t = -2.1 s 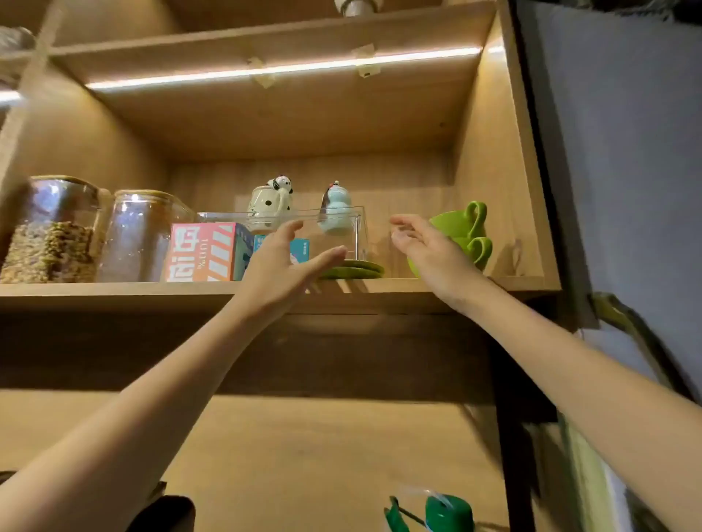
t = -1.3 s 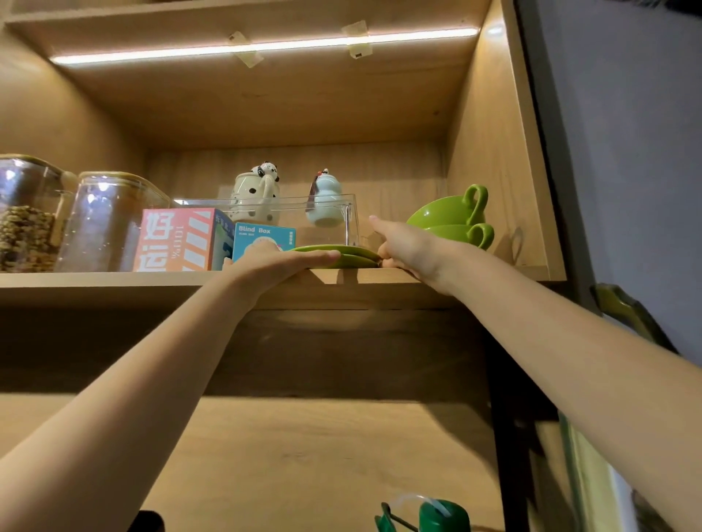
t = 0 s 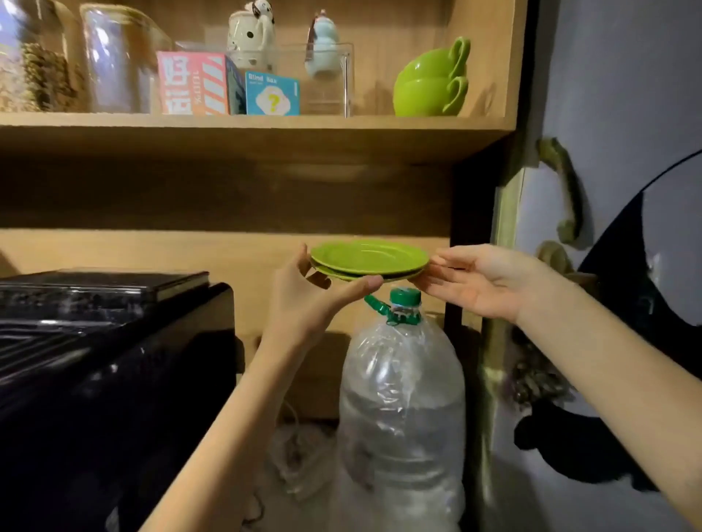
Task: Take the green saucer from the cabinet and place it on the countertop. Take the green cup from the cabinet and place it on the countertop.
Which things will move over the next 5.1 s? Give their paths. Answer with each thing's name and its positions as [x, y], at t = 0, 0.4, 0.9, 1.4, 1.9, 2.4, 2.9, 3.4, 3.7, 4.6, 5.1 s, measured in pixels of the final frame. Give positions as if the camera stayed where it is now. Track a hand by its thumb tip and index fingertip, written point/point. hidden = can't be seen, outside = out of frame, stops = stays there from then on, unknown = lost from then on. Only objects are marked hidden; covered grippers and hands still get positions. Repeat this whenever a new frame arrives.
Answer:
green saucer: [370, 257] [359, 456] outside outside outside outside stops
green saucer: [367, 275] [353, 493] hidden hidden hidden hidden hidden hidden hidden hidden hidden
green cup: [428, 66] [428, 66] [428, 66] [428, 66] [428, 66] [428, 66] [428, 66] [428, 66] [428, 66] [435, 63] [440, 45]
green cup: [426, 98] [426, 98] [426, 98] [426, 98] [426, 98] [426, 98] [426, 98] [426, 98] [426, 98] [433, 98] [438, 90]
left hand: [382, 285]/[350, 246] [376, 520]/[301, 409] outside outside outside outside [435, 387]/[434, 386] [435, 155]/[443, 147] [451, 70]/[448, 64] [445, 78]/[419, 99] [457, 54]/[413, 83]
right hand: [430, 261]/[416, 264] [414, 445]/[405, 434] outside outside outside outside [441, 424]/[434, 415] [462, 192]/[451, 181] [485, 65]/[475, 60] [481, 34]/[466, 75] [502, 27]/[471, 83]

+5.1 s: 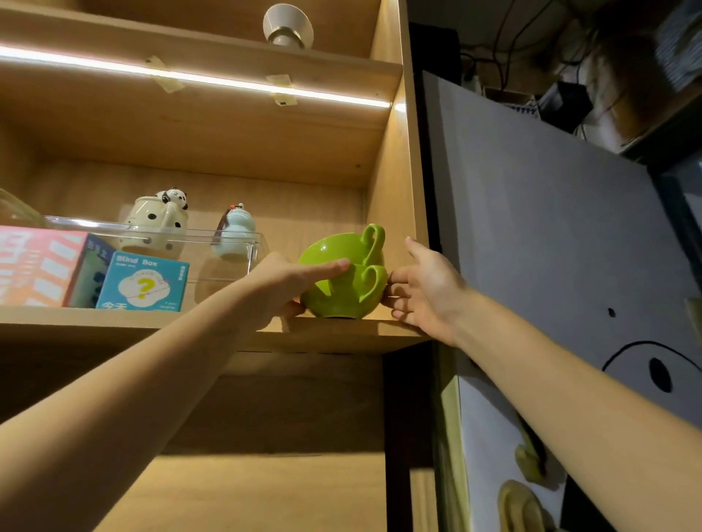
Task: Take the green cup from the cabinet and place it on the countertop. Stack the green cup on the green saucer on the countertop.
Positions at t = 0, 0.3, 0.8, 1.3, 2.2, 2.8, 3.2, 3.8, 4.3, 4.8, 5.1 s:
green cup: [340, 249] [343, 228] [334, 440] outside hidden hidden hidden hidden hidden hidden hidden
green cup: [340, 293] [342, 284] outside hidden hidden hidden hidden hidden hidden hidden hidden
left hand: [355, 262]/[316, 281] [359, 241]/[310, 257] outside/[309, 501] unknown
right hand: [402, 239]/[381, 285] [421, 221]/[400, 264] [449, 448]/[403, 452] outside unknown

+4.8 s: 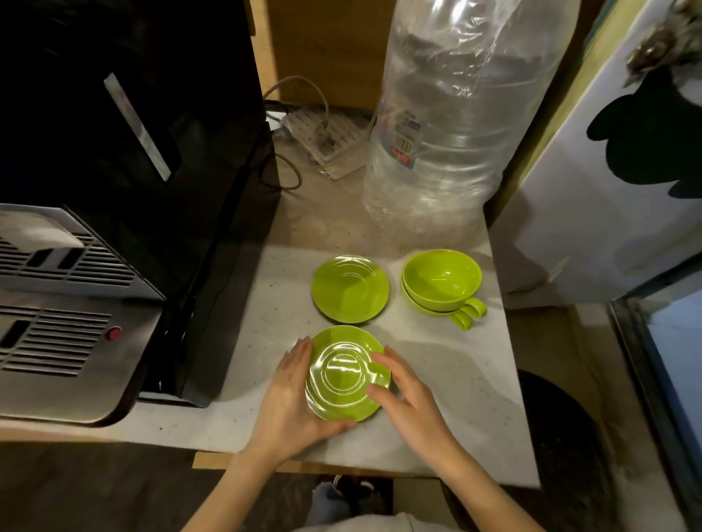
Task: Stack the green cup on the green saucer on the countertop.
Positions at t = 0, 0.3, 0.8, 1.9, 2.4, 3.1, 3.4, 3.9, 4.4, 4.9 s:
green cup: [441, 276] [441, 276] [441, 276] [442, 277] [404, 238] [350, 269] [351, 273] stops
green cup: [435, 309] [435, 309] [435, 309] [435, 309] [435, 309] [435, 309] [435, 309] [435, 309] [435, 309] [458, 272]
left hand: [359, 422]/[313, 341] [354, 427]/[315, 342] [359, 422]/[318, 327] [424, 295]/[407, 275] [384, 261]/[386, 259] [336, 291]/[324, 279] [336, 295]/[324, 282] [347, 262]/[341, 259] [423, 250]/[417, 253] [410, 257]/[420, 260]
right hand: [362, 385]/[363, 351] [362, 386]/[363, 353] [370, 372]/[375, 342] [473, 298]/[465, 311] [437, 266]/[435, 273] [379, 300]/[375, 297] [380, 304]/[375, 304] [446, 270]/[424, 288] [480, 306]/[460, 319] [470, 313]/[462, 315]

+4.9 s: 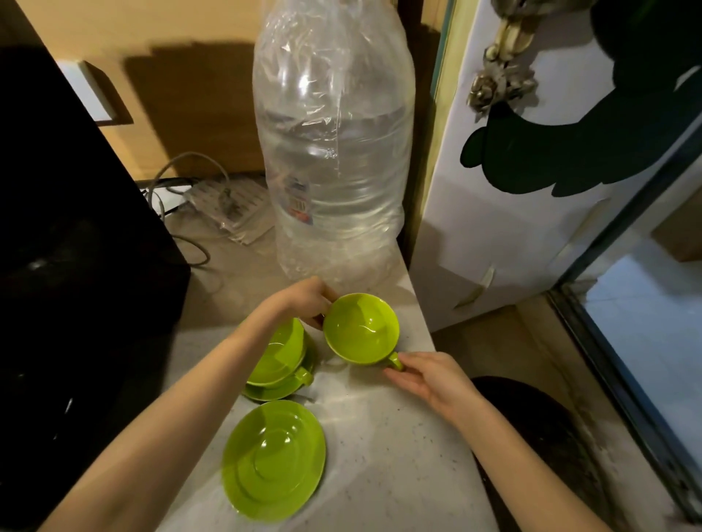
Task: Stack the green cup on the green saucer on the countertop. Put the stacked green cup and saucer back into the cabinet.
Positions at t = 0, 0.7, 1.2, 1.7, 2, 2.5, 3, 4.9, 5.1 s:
green saucer: [274, 460] [274, 460] [274, 460] [274, 460] [274, 460] [287, 484] [310, 474] hidden hidden
green cup: [361, 328] [259, 436] [256, 474] [267, 455] [271, 448] [273, 447] [302, 426] hidden hidden
left hand: [326, 313]/[340, 313] [232, 423]/[246, 404] [220, 479]/[229, 457] [223, 460]/[233, 442] [213, 483]/[223, 478] [245, 500]/[239, 485] [266, 491]/[263, 467] unknown
right hand: [394, 358]/[388, 362] [340, 397]/[333, 401] [323, 437]/[316, 442] [326, 432]/[320, 438] [342, 441]/[333, 450] [317, 465]/[320, 456] [354, 456]/[347, 440] unknown

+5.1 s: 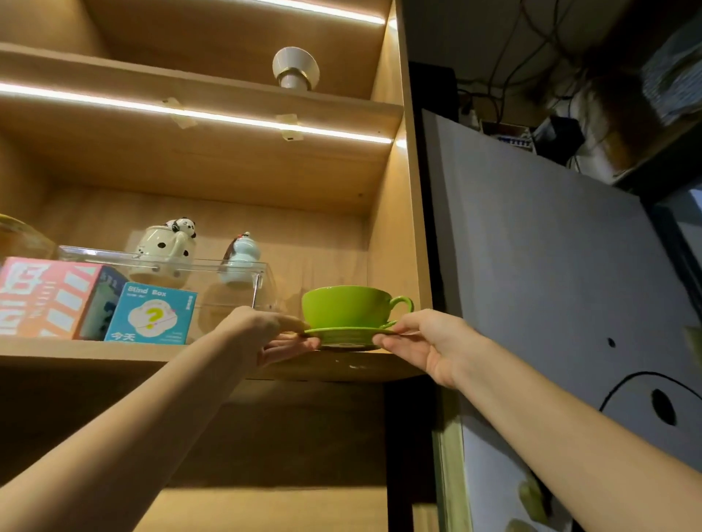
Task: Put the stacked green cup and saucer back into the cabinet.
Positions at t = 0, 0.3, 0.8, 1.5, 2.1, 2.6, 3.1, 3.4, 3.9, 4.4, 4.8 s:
green saucer: [353, 327] [349, 333] [344, 343] stops
green cup: [353, 298] [349, 306] [343, 319] stops

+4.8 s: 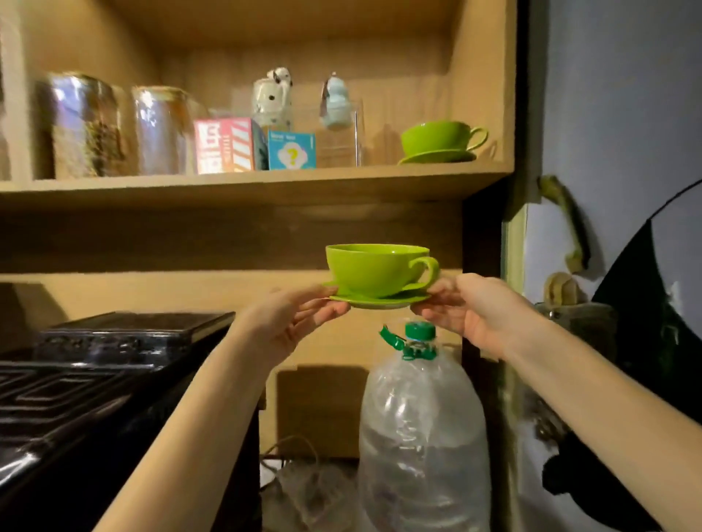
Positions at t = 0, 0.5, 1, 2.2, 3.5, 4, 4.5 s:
green saucer: [378, 299] [380, 152] [360, 151] [352, 161] [351, 163] [356, 162] [350, 163]
green cup: [376, 269] [377, 130] [356, 130] [348, 142] [347, 145] [349, 145] [353, 145]
left hand: [335, 289]/[342, 294] [340, 150]/[343, 154] [329, 149]/[332, 152] [350, 196]/[335, 150] [362, 189]/[353, 138] [364, 192]/[352, 145] [428, 184]/[417, 134]
right hand: [424, 294]/[417, 289] [422, 155]/[421, 149] [396, 151]/[391, 147] [369, 180]/[372, 137] [360, 188]/[370, 147] [367, 184]/[367, 144] [440, 186]/[437, 134]

